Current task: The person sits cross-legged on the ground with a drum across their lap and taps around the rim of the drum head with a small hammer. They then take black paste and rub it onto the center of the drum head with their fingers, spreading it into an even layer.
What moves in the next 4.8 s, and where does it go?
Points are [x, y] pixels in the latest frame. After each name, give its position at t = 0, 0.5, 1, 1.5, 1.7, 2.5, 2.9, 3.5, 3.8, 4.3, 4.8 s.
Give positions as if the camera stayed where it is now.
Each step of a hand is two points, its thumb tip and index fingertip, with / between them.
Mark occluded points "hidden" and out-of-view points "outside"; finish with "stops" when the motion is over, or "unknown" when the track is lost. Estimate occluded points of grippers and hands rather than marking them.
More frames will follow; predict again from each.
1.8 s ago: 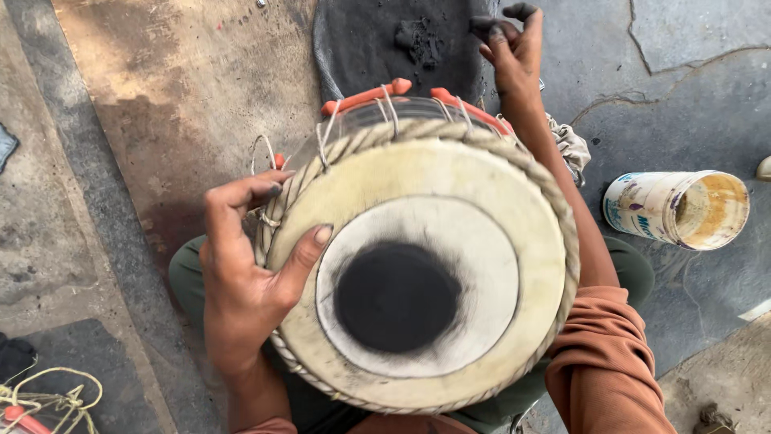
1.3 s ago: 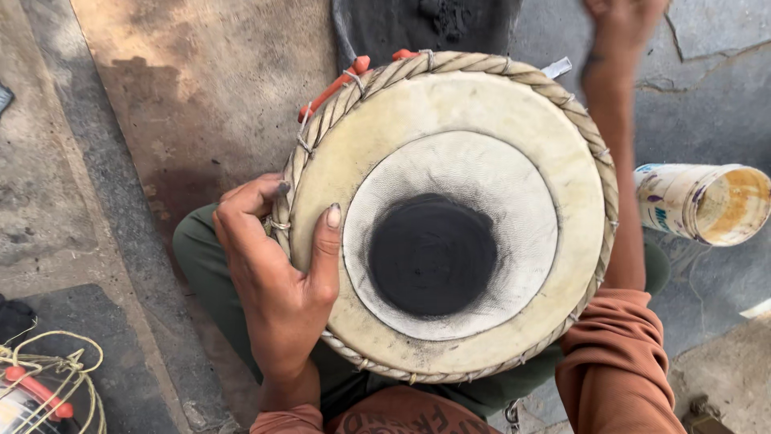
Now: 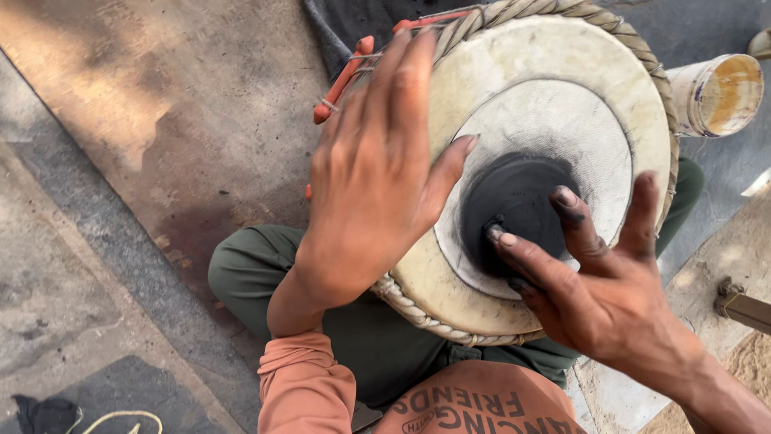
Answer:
left hand: [464, 141]/[414, 34] [458, 146]/[429, 58] [455, 155]/[439, 77] [450, 155]/[433, 102] [447, 156]/[431, 114] [448, 155]/[422, 93] [373, 128]/[342, 93] [457, 162]/[426, 97] [452, 167]/[424, 102] [450, 165]/[430, 112] [449, 169]/[427, 121]
right hand: [532, 265]/[505, 233] [525, 268]/[513, 239] [537, 280]/[514, 258] [543, 287]/[527, 257] [509, 261]/[491, 235] [555, 229]/[561, 197] [583, 241]/[590, 213] [551, 215]/[535, 194] [578, 254]/[548, 230] [568, 274]/[545, 253] [579, 256]/[562, 231]

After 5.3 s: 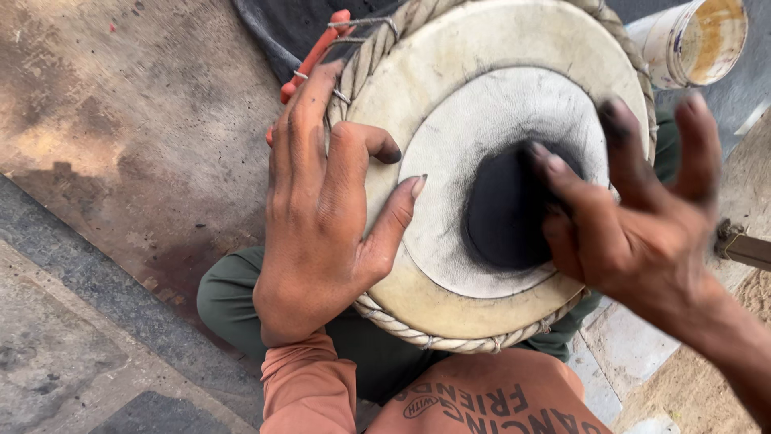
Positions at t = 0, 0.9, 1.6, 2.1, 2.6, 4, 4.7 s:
left hand: [416, 182]/[384, 148] [406, 182]/[377, 148] [305, 154]/[272, 143] [404, 171]/[352, 60] [408, 168]/[381, 95] [406, 161]/[386, 136] [401, 166]/[381, 142]
right hand: [557, 204]/[547, 163] [546, 271]/[534, 265] [623, 204]/[664, 167] [570, 225]/[568, 194] [530, 231]/[505, 215] [522, 204]/[500, 174] [536, 193]/[515, 153]

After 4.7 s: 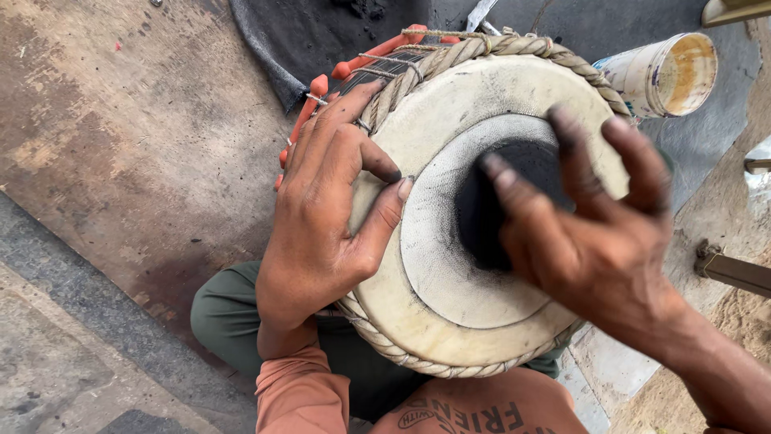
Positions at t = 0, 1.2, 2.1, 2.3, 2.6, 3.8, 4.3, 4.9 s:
left hand: [399, 188]/[382, 166] [396, 182]/[372, 160] [415, 148]/[351, 63] [439, 182]/[371, 74] [428, 188]/[384, 102] [422, 176]/[376, 135] [421, 179]/[379, 142] [417, 175]/[386, 145]
right hand: [525, 215]/[505, 178] [516, 246]/[489, 227] [566, 237]/[554, 201] [543, 281]/[521, 257] [501, 266]/[476, 249] [535, 294]/[525, 276] [537, 232]/[535, 192] [492, 246]/[474, 217]

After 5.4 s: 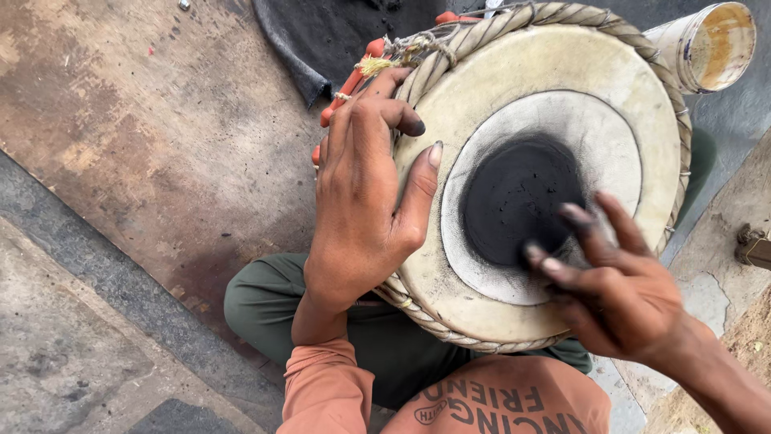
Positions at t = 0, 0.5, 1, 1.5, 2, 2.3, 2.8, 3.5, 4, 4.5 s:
rope-laced drum with cream head and black center: [522, 177] [520, 178] [511, 163] [519, 155] [524, 152] [507, 152] [443, 186] [425, 192] [474, 128] [440, 164]
left hand: [430, 160]/[406, 128] [425, 151]/[402, 121] [361, 141]/[323, 100] [442, 181]/[420, 118] [431, 178]/[397, 108] [415, 163]/[362, 92] [341, 254]/[268, 216] [274, 275]/[277, 247] [409, 138]/[373, 139] [294, 214]/[293, 206]
right hand: [559, 276]/[551, 256] [587, 205]/[579, 176] [595, 232]/[608, 199] [541, 250]/[507, 224] [618, 281]/[655, 239] [524, 303]/[560, 267] [510, 323]/[519, 274] [574, 203]/[616, 151] [636, 89]/[648, 51] [595, 129]/[629, 77]

